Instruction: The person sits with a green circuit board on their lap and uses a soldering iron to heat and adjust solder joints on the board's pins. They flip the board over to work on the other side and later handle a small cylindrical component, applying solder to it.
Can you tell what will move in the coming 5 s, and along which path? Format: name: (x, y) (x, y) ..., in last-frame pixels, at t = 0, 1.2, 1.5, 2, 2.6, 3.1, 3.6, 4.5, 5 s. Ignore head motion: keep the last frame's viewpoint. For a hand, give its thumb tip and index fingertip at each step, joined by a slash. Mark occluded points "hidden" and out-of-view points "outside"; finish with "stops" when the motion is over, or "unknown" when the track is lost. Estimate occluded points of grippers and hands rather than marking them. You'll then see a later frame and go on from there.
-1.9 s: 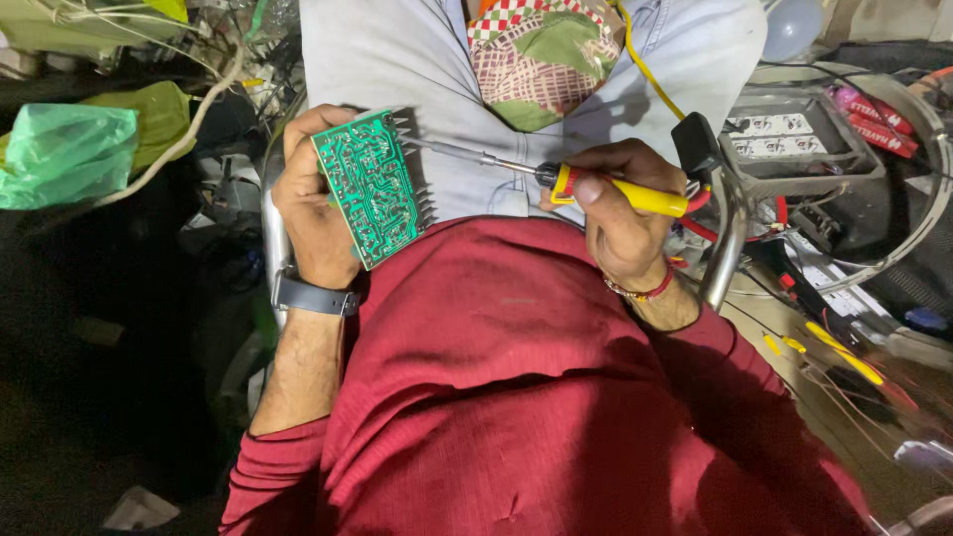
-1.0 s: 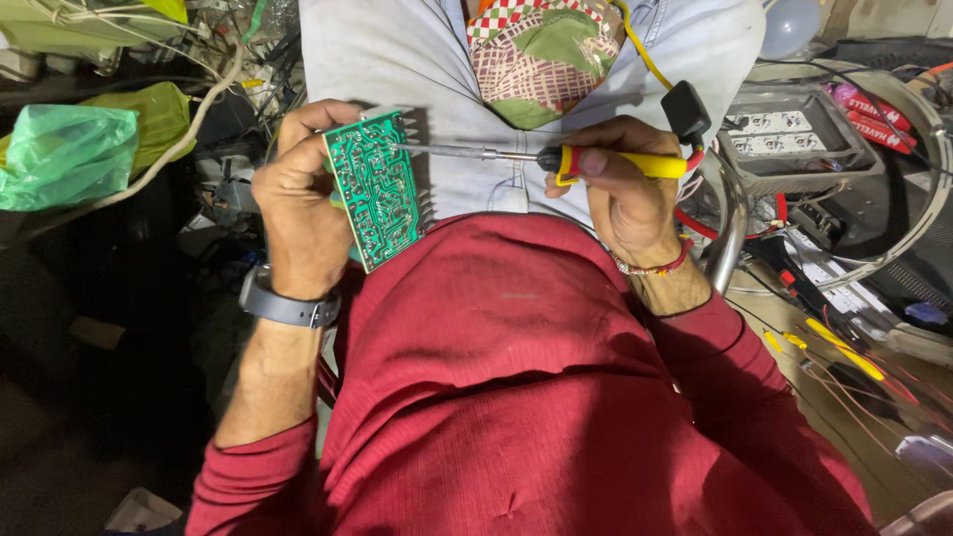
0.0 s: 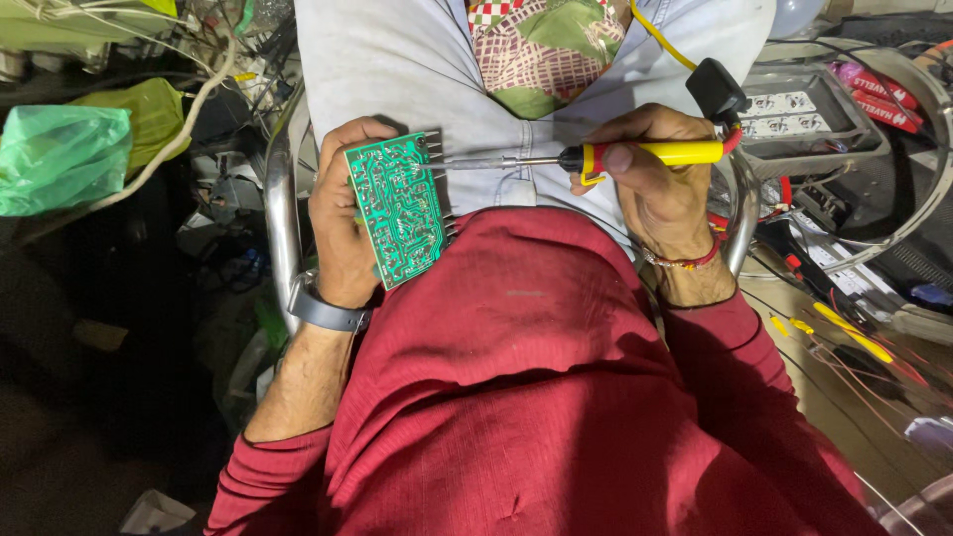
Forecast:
yellow and red soldering iron: (593, 158) (584, 164) (584, 175) (583, 160) (586, 168) (582, 171) (589, 170) (585, 166) (586, 156)
right hand: (616, 154)/(603, 142) (602, 161)/(592, 148) (600, 173)/(595, 156) (596, 153)/(593, 138) (599, 160)/(599, 150) (588, 170)/(596, 155) (597, 166)/(603, 150) (602, 167)/(600, 143) (602, 155)/(596, 140)

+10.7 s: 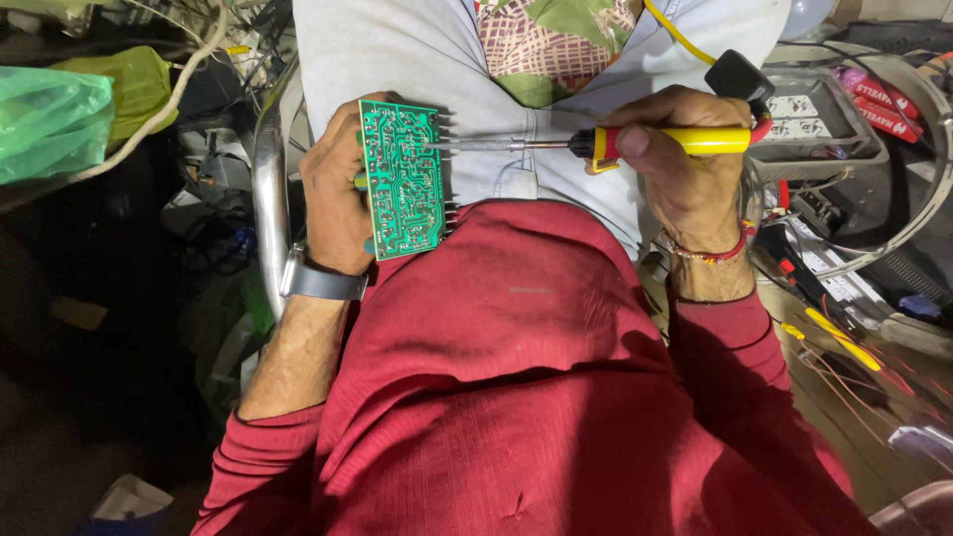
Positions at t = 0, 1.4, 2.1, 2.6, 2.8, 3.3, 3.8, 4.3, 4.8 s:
green circuit board: (404, 179) (400, 180) (401, 182) (397, 187) (399, 184) (399, 187) (396, 197) (375, 198) (367, 188)
yellow and red soldering iron: (605, 143) (599, 144) (600, 145) (633, 142) (617, 147) (603, 155) (681, 145) hidden hidden
finned aluminium heat sink: (448, 170) (446, 173) (446, 175) (443, 179) (444, 176) (445, 179) (440, 181) (425, 188) (411, 188)
left hand: (421, 167)/(405, 127) (429, 177)/(411, 133) (424, 181)/(403, 134) (415, 176)/(394, 142) (404, 163)/(389, 138) (399, 162)/(387, 134) (357, 200)/(345, 144) (298, 175)/(288, 159) (305, 101)/(290, 91)
right hand: (629, 134)/(616, 125) (619, 134)/(610, 124) (617, 134)/(613, 127) (658, 136)/(642, 122) (639, 138)/(627, 124) (631, 145)/(616, 132) (705, 148)/(682, 135) unknown

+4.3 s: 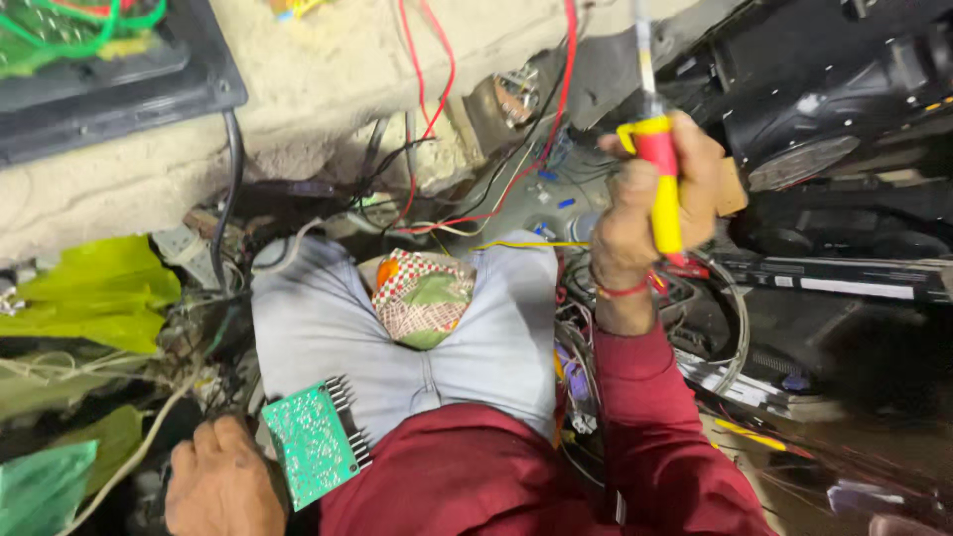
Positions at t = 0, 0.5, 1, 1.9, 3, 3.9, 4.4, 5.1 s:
green circuit board: (310, 444) (302, 438) (294, 433) (393, 434) (345, 453) (465, 196) hidden hidden
yellow and red soldering iron: (654, 137) (617, 120) (708, 159) (725, 270) (664, 117) stops
finned aluminium heat sink: (350, 420) (338, 424) (327, 429) hidden (375, 442) (622, 300) hidden hidden
small black multi-pin chip: hidden (493, 13) (493, 13) (493, 13) (493, 13) (493, 13) (493, 13) (487, 40)
left hand: (242, 448)/(232, 439) (242, 389)/(229, 386) (265, 390)/(252, 389) (496, 82)/(507, 55) (390, 498)/(336, 369) (559, 422)/(602, 401) (416, 375)/(423, 346) (361, 387)/(362, 368)
right hand: (645, 173)/(675, 131) (581, 131)/(630, 100) (679, 196)/(730, 146) (770, 290)/(748, 258) (496, 324)/(488, 273) (614, 315)/(588, 230) unknown

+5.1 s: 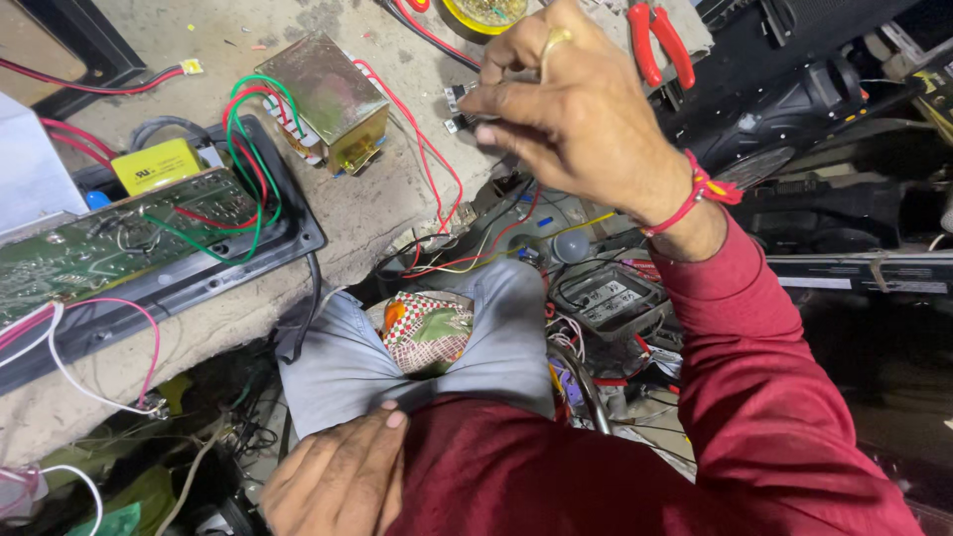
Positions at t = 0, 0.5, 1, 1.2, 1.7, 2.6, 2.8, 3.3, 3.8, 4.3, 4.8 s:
yellow and red soldering iron: (628, 126) (628, 126) (628, 126) (628, 126) (628, 126) (628, 126) (628, 126) (628, 126) (638, 140) (617, 289) (605, 286)
small black multi-pin chip: (460, 97) (451, 95) (476, 263) (473, 257) (479, 242) hidden hidden hidden (553, 268) (518, 276) (519, 279)
left hand: (388, 423)/(388, 408) (448, 358)/(432, 335) (466, 277)/(457, 252) (453, 258)/(453, 246) (469, 256)/(467, 231) outside outside outside (554, 273)/(554, 253) (510, 285)/(512, 273) (513, 288)/(513, 274)
right hand: (491, 138)/(475, 110) (471, 148)/(468, 122) (489, 266)/(509, 216) (501, 258)/(513, 215) (508, 240)/(520, 206) (553, 279)/(558, 258) (562, 290)/(565, 273) (578, 249)/(580, 238) (661, 145)/(642, 130) (631, 268)/(616, 287) (615, 265)/(600, 288)

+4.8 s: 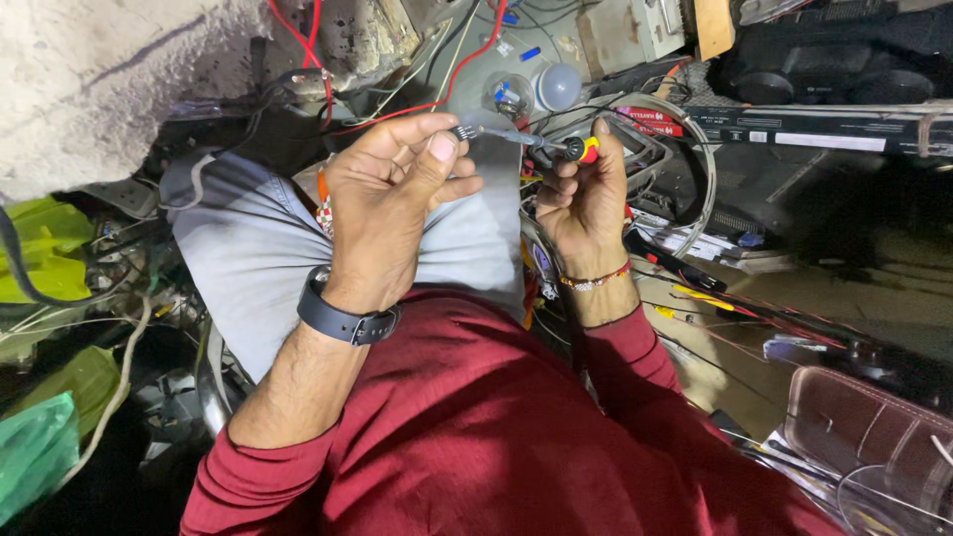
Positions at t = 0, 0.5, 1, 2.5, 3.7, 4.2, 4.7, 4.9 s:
small black multi-pin chip: (463, 132) (464, 137) (466, 139) (466, 148) (467, 142) (479, 158) hidden hidden
left hand: (448, 145)/(453, 124) (449, 147)/(456, 127) (451, 148)/(455, 130) (448, 151)/(459, 133) (451, 150)/(454, 132) (471, 144)/(466, 118) outside outside
right hand: (605, 122)/(581, 154) (593, 126)/(570, 156) (590, 124)/(567, 153) (588, 126)/(558, 154) (587, 128)/(547, 156) (589, 133)/(558, 161) (592, 138)/(569, 154) (589, 134)/(565, 155)

